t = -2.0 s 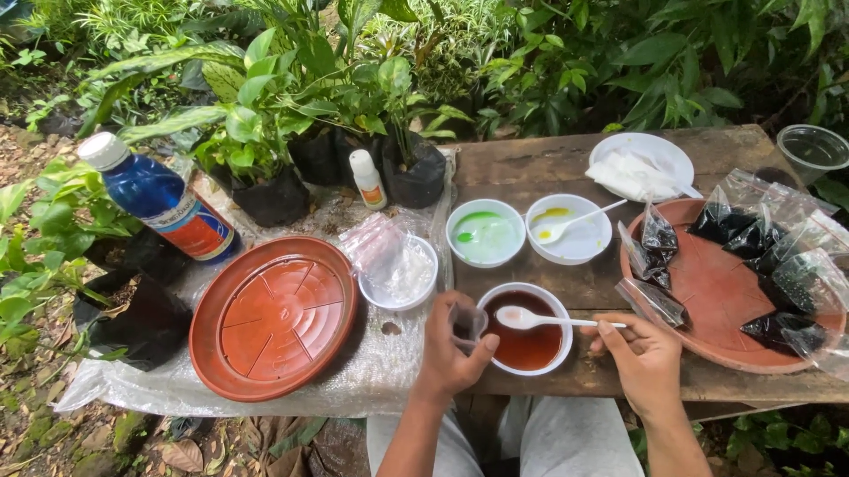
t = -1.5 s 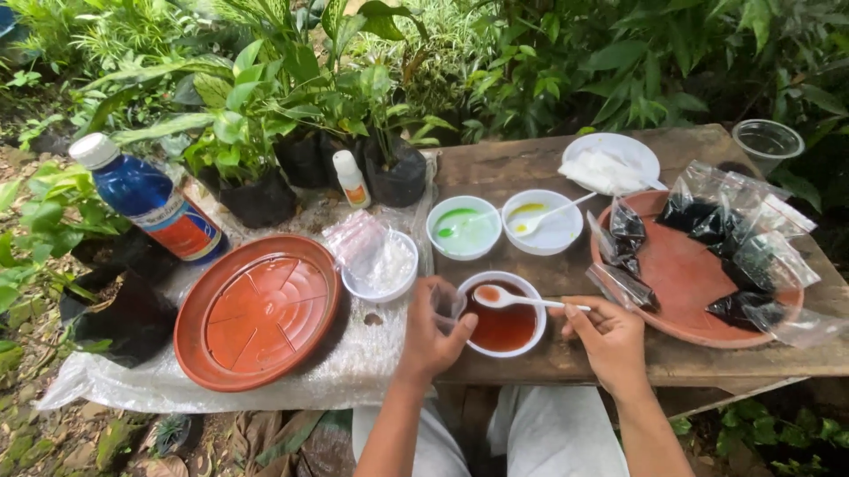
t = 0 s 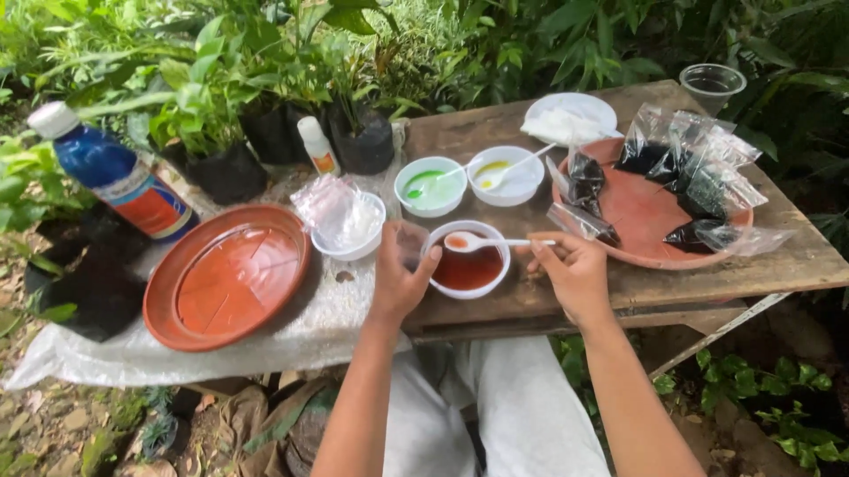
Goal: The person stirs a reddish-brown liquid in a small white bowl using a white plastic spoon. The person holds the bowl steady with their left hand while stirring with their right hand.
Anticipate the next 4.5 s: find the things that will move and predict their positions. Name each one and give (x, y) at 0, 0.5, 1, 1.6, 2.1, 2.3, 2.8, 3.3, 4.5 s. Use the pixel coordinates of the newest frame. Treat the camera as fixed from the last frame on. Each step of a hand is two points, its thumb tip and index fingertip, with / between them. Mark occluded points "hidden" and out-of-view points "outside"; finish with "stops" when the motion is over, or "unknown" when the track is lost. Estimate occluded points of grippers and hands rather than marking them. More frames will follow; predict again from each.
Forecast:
white plastic spoon: (494, 242) (491, 244) (492, 242) (490, 226) (454, 223) (442, 233) (489, 208) (495, 245) (493, 240)
right hand: (532, 243)/(527, 234) (531, 244)/(528, 236) (534, 243)/(529, 236) (536, 226)/(530, 217) (493, 219)/(484, 209) (476, 237)/(455, 227) (537, 208)/(529, 201) (531, 242)/(528, 234) (529, 240)/(526, 232)

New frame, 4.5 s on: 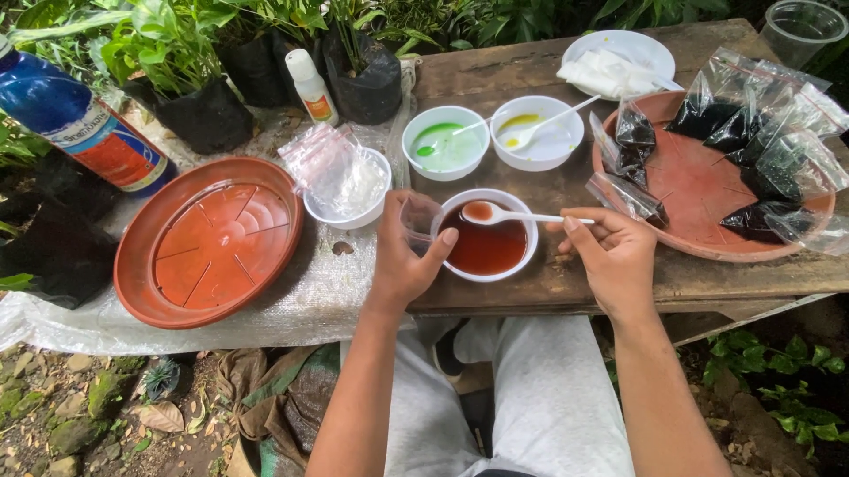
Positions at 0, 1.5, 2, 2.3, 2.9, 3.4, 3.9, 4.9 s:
white plastic spoon: (520, 216) (476, 215) (504, 208) (523, 222) (524, 228) (524, 226) (526, 223) (525, 216)
right hand: (564, 219)/(561, 209) (523, 228)/(516, 217) (567, 210)/(560, 202) (575, 217)/(571, 211) (568, 225)/(563, 216) (566, 225)/(563, 215) (571, 221)/(563, 211) (578, 220)/(573, 210)

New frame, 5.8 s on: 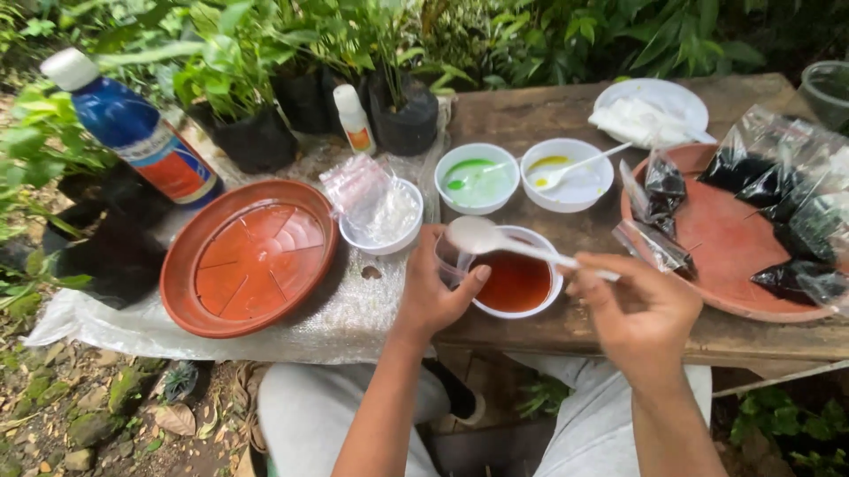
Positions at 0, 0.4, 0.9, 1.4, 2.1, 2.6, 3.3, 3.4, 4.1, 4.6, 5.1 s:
white plastic spoon: (524, 249) (547, 252) (542, 254) (538, 249) (538, 251) (538, 250) (539, 249) (539, 249) (541, 251) (542, 250) (552, 242)
small clear plastic bag: (451, 258) (451, 259) (454, 252) (445, 232) (441, 228) (449, 234) (446, 235) (446, 233) (449, 239) stops
left hand: (487, 267)/(459, 244) (484, 265)/(459, 245) (483, 255)/(460, 245) (474, 244)/(452, 231) (466, 248)/(452, 228) (481, 255)/(458, 230) (475, 253)/(457, 227) (472, 248)/(455, 227) (478, 258)/(457, 233) stops
right hand: (580, 270)/(580, 257) (593, 257)/(588, 251) (588, 256)/(582, 251) (585, 256)/(579, 249) (585, 255)/(577, 252) (586, 255)/(579, 250) (587, 258)/(581, 250) (587, 258)/(581, 251) (590, 257)/(584, 251) (591, 257)/(585, 252) (606, 250)/(601, 246)

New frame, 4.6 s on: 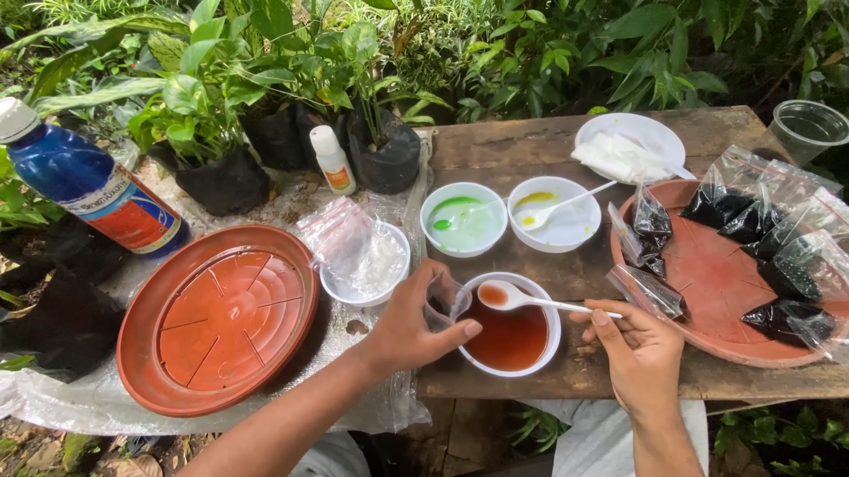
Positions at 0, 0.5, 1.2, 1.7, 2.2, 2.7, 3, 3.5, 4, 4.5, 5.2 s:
white plastic spoon: (541, 302) (552, 295) (497, 313) (536, 296) (533, 303) (535, 302) (543, 300) (546, 296) (489, 321) (542, 288) (558, 296)
left hand: (479, 325)/(454, 294) (484, 331)/(456, 300) (483, 327)/(459, 294) (472, 309)/(454, 290) (476, 305)/(456, 291) (483, 319)/(453, 290) (482, 317)/(454, 291) (492, 325)/(458, 293) stops
right hand: (594, 311)/(586, 303) (609, 306)/(603, 299) (550, 355)/(542, 336) (592, 305)/(586, 296) (583, 307)/(577, 301) (586, 306)/(579, 301) (600, 306)/(593, 300) (618, 308)/(610, 298) (543, 359)/(529, 346) (604, 305)/(598, 293) (627, 309)/(617, 297)

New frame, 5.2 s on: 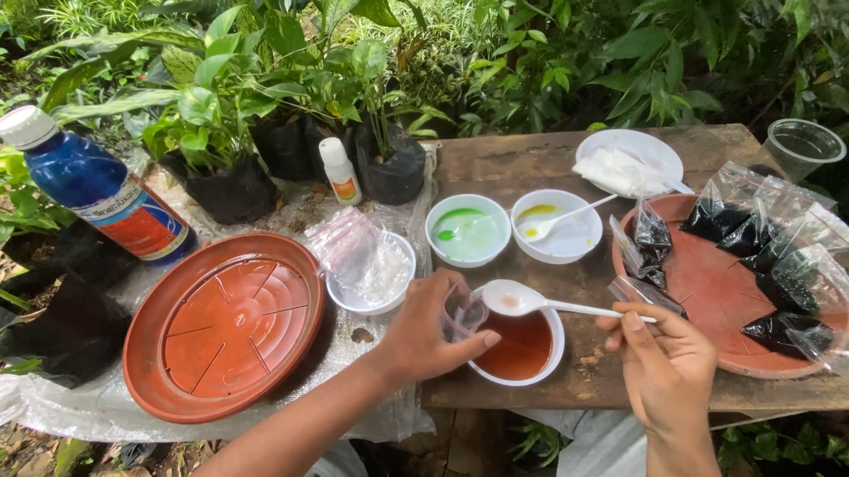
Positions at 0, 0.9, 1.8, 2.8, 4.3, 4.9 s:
white plastic spoon: (560, 306) (540, 325) (543, 311) (547, 316) (570, 307) (499, 325)
small clear plastic bag: (463, 314) (474, 311) (450, 301) (455, 300) (463, 308) (463, 316)
left hand: (495, 338)/(463, 308) (508, 327)/(463, 301) (478, 321)/(457, 294) (488, 323)/(460, 295) (498, 334)/(464, 305) (500, 341)/(466, 303)
right hand: (628, 319)/(618, 308) (601, 335)/(595, 328) (596, 320)/(588, 312) (598, 317)/(588, 313) (644, 317)/(632, 309) (555, 360)/(542, 347)

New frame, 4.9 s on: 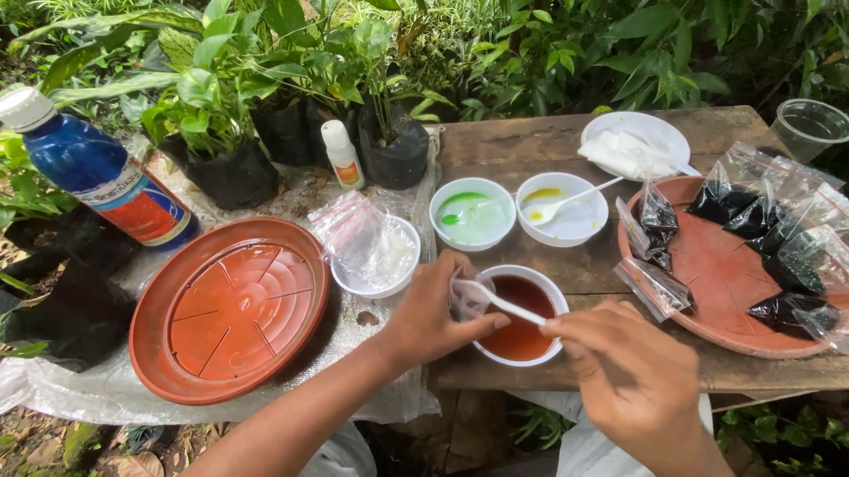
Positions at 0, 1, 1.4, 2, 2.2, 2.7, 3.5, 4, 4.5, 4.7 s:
white plastic spoon: (507, 306) (554, 281) (557, 301) (550, 299) (551, 302) (550, 303) (563, 299) (549, 297) (475, 308) (521, 296)
small clear plastic bag: (468, 299) (469, 296) (463, 286) (459, 283) (461, 283) (460, 285) (469, 296) (465, 299) (463, 301) (456, 308)
left hand: (506, 324)/(472, 287) (506, 322)/(471, 289) (497, 310)/(468, 284) (492, 299)/(466, 277) (493, 300)/(467, 276) (494, 302)/(467, 281) (503, 317)/(473, 289) (505, 323)/(468, 293) (499, 322)/(477, 293) (495, 322)/(466, 288)
right hand: (563, 340)/(550, 327) (620, 298)/(612, 284) (611, 301)/(601, 298) (602, 307)/(593, 301) (605, 307)/(594, 302) (601, 309)/(591, 303) (624, 304)/(612, 300) (615, 310)/(605, 297) (497, 324)/(485, 322) (573, 309)/(559, 292)

